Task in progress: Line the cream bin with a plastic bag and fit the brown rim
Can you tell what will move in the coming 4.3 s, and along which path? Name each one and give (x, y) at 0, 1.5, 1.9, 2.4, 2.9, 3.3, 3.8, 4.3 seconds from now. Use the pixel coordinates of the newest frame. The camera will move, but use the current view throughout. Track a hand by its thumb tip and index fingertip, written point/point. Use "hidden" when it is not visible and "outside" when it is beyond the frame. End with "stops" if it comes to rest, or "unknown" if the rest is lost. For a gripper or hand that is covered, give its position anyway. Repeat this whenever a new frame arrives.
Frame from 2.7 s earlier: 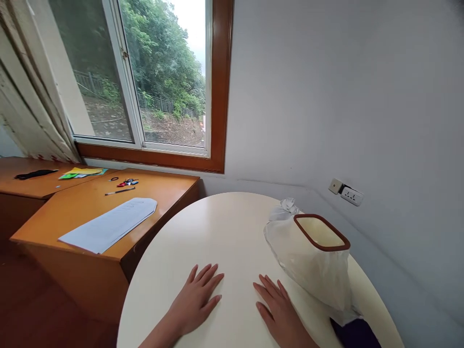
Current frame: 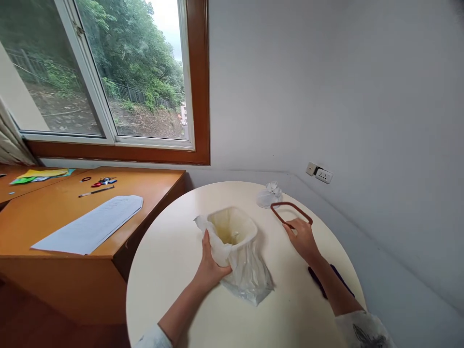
translucent white plastic bag: hidden (237, 258) (239, 248) (255, 247) (260, 213) (259, 206) (258, 226) (234, 202)
brown rectangular rim: (291, 216) (305, 241) stops
right hand: (285, 224)/(284, 226) (253, 241)/(253, 245) (273, 216)/(269, 218) (271, 219)/(267, 209) (292, 202)/(288, 190) (320, 208)/(320, 206) (301, 202)/(295, 197) (267, 214)/(260, 207)

